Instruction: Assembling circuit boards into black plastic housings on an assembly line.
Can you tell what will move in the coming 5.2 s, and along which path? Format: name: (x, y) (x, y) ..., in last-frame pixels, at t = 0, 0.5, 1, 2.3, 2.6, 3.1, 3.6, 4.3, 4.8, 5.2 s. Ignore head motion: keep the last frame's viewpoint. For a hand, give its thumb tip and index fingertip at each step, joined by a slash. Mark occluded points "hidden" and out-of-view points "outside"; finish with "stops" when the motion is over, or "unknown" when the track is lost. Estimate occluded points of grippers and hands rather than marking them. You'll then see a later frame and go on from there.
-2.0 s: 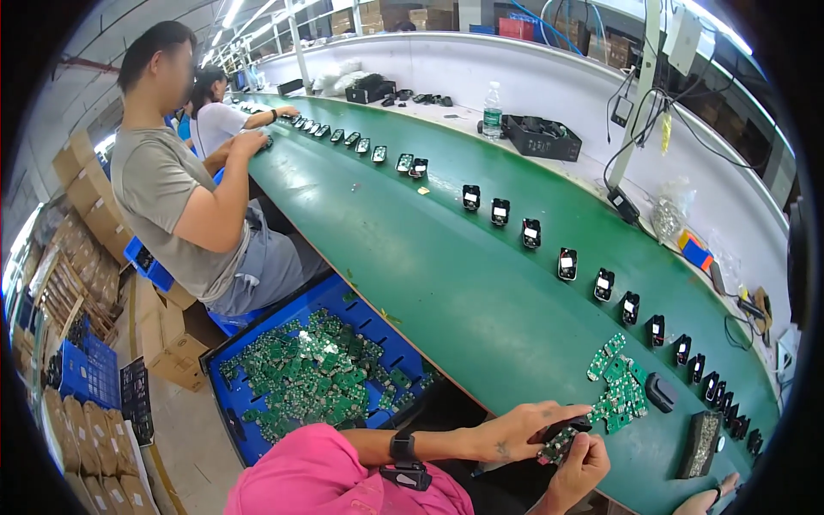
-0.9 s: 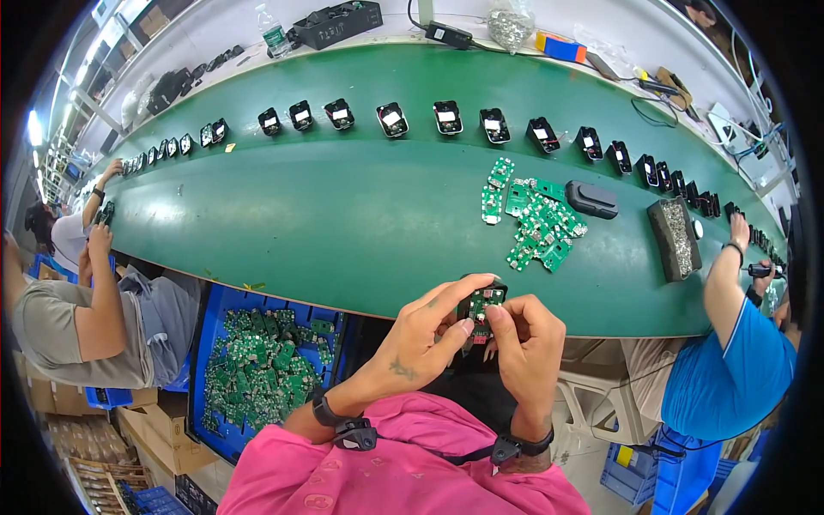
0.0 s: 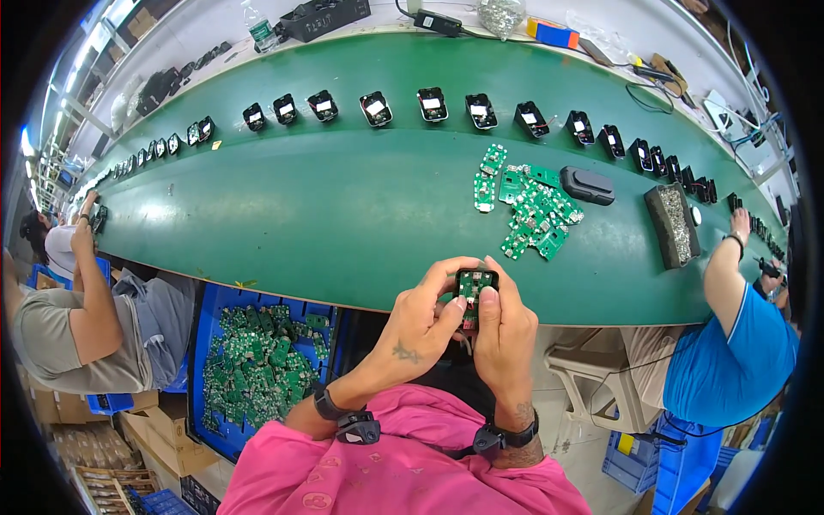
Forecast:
black plastic housing: (475, 296) (479, 298) (466, 283) (226, 127) stops
green circuit board: (475, 296) (477, 298) (464, 282) (227, 127) (221, 121) stops
black plastic housing: (285, 109) (285, 109) (285, 109) (285, 109) (285, 109) (393, 216) (415, 234) (415, 234) (415, 234) (425, 232)
green circuit board: (484, 193) (484, 193) (484, 193) (484, 193) (484, 193) (484, 193) (477, 234) (409, 234) (423, 242) (423, 243)
left hand: (461, 301)/(472, 262) (460, 307)/(474, 265) (456, 290)/(471, 255) (221, 126)/(219, 126) (276, 118)/(263, 92) (388, 248)/(386, 184) (405, 289)/(374, 226) (406, 277)/(393, 250) (400, 266)/(388, 235) (424, 252)/(432, 215)
right hand: (489, 289)/(488, 262) (491, 287)/(487, 264) (481, 272)/(475, 257) (471, 292)/(476, 293) (474, 297)/(474, 294) (490, 231)/(507, 217) (484, 247)/(502, 226) (438, 244)/(446, 268) (445, 241)/(462, 261) (447, 245)/(457, 254)

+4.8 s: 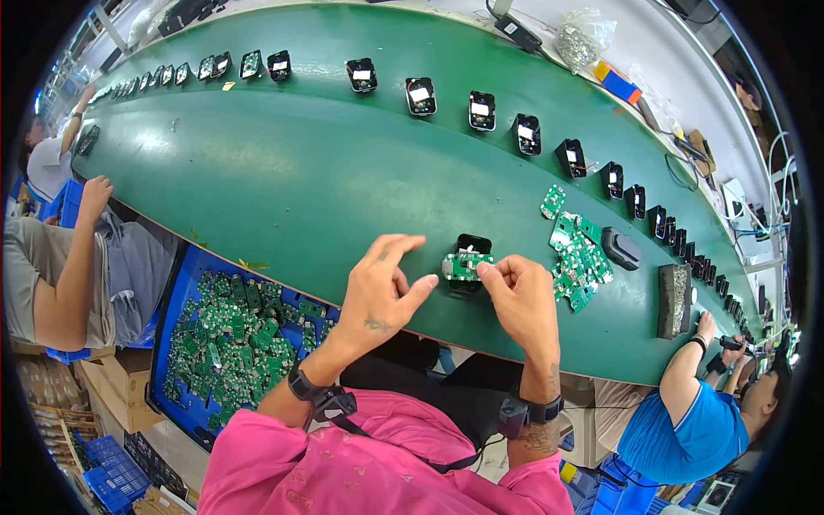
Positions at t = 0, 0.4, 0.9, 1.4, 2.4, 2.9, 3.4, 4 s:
black plastic housing: (470, 261) (481, 263) (500, 286) (512, 299) (528, 308) (533, 314) (508, 305) (524, 328)
green circuit board: (466, 267) (468, 269) (487, 293) (502, 317) (516, 331) (516, 336) (500, 319) (516, 344)
left hand: (432, 283)/(425, 246) (462, 276)/(478, 238) (468, 298)/(487, 254) (486, 321)/(494, 262) (493, 330)/(513, 281) (489, 334)/(526, 300) (486, 320)/(493, 268) (497, 357)/(509, 289)
right hand: (481, 267)/(492, 290) (483, 272)/(488, 282) (483, 302)/(485, 290) (512, 325)/(509, 325) (515, 338)/(516, 336) (516, 342)/(516, 339) (511, 324)/(514, 324) (529, 345)/(524, 348)

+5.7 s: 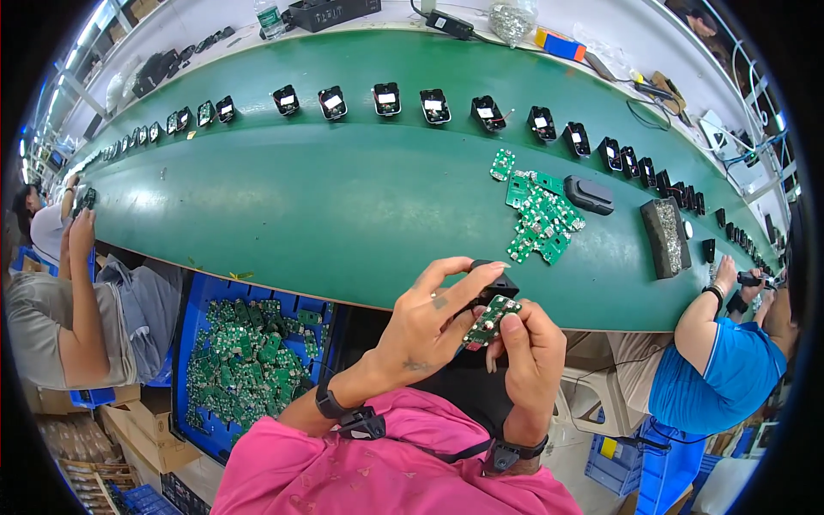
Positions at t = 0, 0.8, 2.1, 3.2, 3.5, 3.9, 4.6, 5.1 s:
black plastic housing: (492, 290) (486, 294) (484, 290) (403, 249) (253, 134) (248, 100) stops
green circuit board: (492, 321) (491, 300) (484, 291) (404, 246) (253, 134) (248, 98) stops
black plastic housing: (286, 99) (286, 99) (286, 99) (286, 99) (286, 99) (286, 99) (420, 233) (460, 244)
green circuit board: (523, 245) (523, 245) (523, 245) (523, 245) (523, 245) (523, 245) (535, 251) (476, 283)
left hand: (465, 307)/(494, 263) (471, 302)/(493, 261) (469, 293)/(479, 256) (387, 241)/(389, 207) (246, 135)/(244, 125) (250, 106)/(239, 97) (412, 259)/(422, 203) (449, 306)/(438, 261)
right hand: (501, 317)/(496, 330) (504, 293)/(501, 303) (493, 289)/(498, 282) (435, 255)/(442, 229) (433, 268)/(437, 252) (432, 282)/(436, 274) (528, 258)/(546, 264) (482, 298)/(479, 279)

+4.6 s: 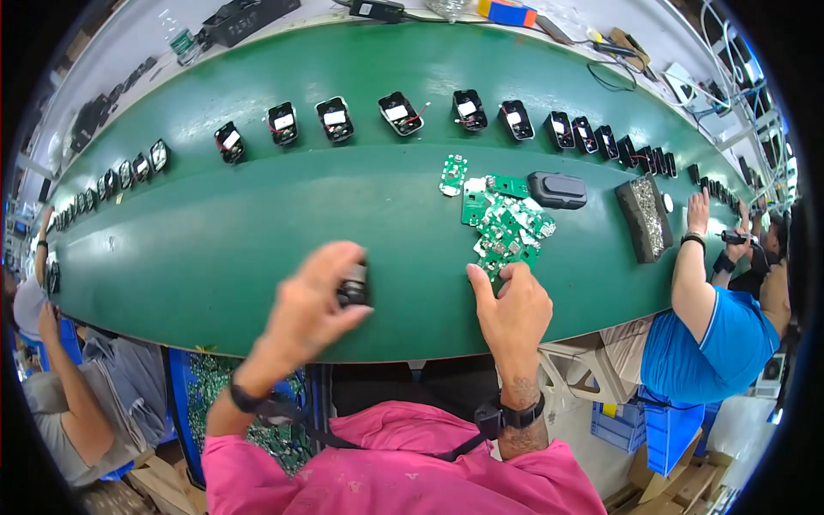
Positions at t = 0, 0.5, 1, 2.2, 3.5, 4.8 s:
black plastic housing: (352, 283) (394, 294) (394, 294) (415, 293) (412, 303) (418, 316)
green circuit board: (491, 267) (423, 330) (386, 293) (408, 309) (418, 327) (424, 332)
left hand: (353, 305)/(348, 245) (397, 360)/(376, 312) (333, 310)/(342, 293) (409, 313)/(406, 269) (411, 335)/(402, 294) (432, 350)/(412, 287)
right hand: (484, 274)/(506, 276) (434, 338)/(427, 320) (413, 287)/(419, 313) (414, 309)/(415, 302) (434, 334)/(436, 335) (443, 327)/(453, 329)

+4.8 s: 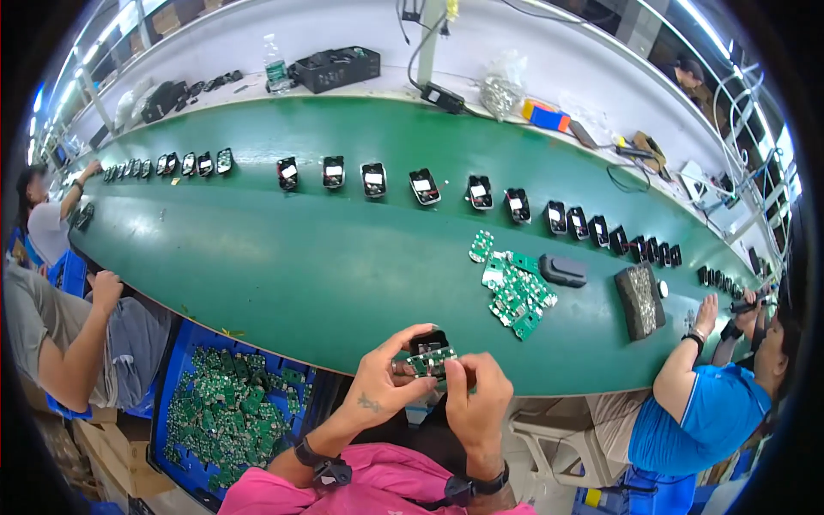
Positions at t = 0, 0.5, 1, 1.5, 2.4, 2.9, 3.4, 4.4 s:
black plastic housing: (429, 349) (422, 350) (447, 371) (448, 371) (432, 362) (432, 359) (433, 361) (439, 359)
green circuit board: (431, 362) (418, 361) (438, 384) (448, 381) (431, 366) (432, 362) (432, 363) (438, 359)
left hand: (433, 383)/(428, 327) (425, 375)/(425, 330) (443, 391)/(453, 340) (434, 377)/(452, 333) (421, 372)/(426, 338) (425, 371)/(427, 333) (424, 370)/(427, 337) (425, 362)/(427, 332)
right hand: (447, 363)/(455, 367) (426, 373)/(430, 369) (452, 375)/(454, 394) (469, 363)/(471, 378) (442, 362)/(455, 368) (442, 362)/(452, 362) (445, 360)/(450, 364) (447, 353)/(446, 333)

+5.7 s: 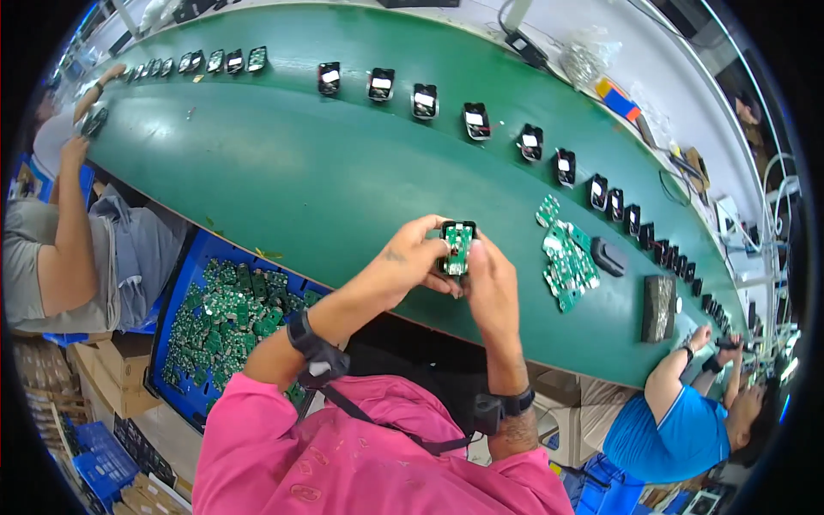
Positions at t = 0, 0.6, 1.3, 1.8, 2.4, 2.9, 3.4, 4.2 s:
black plastic housing: (457, 248) (457, 198) (283, 79) (299, 53) stops
green circuit board: (457, 248) (457, 197) (282, 78) (299, 51) stops
black plastic housing: (328, 79) (328, 79) (328, 79) (328, 79) (447, 235) (474, 254) stops
green circuit board: (547, 210) (547, 210) (547, 210) (547, 210) (554, 213) (539, 253) (490, 262) (484, 257)
left hand: (445, 241)/(459, 230) (443, 203)/(452, 198) (283, 88)/(282, 78) (306, 72)/(296, 46) (442, 259)/(456, 200) (461, 262)/(453, 234) (468, 266)/(472, 257) (464, 271)/(472, 229)
right hand: (474, 248)/(468, 231) (483, 255)/(481, 238) (423, 262)/(432, 237) (427, 258)/(433, 246) (550, 224)/(567, 218) (547, 251)/(546, 257) (503, 260)/(496, 270) (491, 262)/(492, 272)

